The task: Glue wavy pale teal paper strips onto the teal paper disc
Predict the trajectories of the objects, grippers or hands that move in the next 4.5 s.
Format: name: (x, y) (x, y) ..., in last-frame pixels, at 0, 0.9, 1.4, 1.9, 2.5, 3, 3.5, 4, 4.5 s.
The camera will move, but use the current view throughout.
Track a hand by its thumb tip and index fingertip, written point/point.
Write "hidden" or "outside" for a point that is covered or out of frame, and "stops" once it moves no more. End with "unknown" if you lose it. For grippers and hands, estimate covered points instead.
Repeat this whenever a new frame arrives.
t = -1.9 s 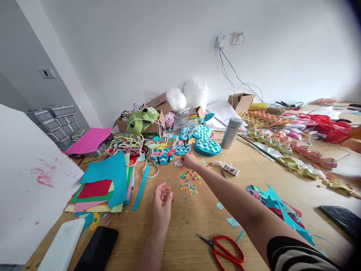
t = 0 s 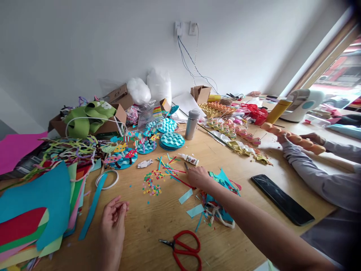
thin yellow stick: (179, 171) (169, 175) stops
small teal paper strip: (160, 162) (160, 162) (160, 162) (160, 162) (160, 159) (163, 157) (164, 158) (166, 159) (169, 158)
right hand: (188, 177)/(188, 177) (182, 180)/(179, 177) (185, 180)/(182, 178) (174, 170)/(173, 168) (160, 163)/(164, 160) (162, 159)/(164, 157) unknown

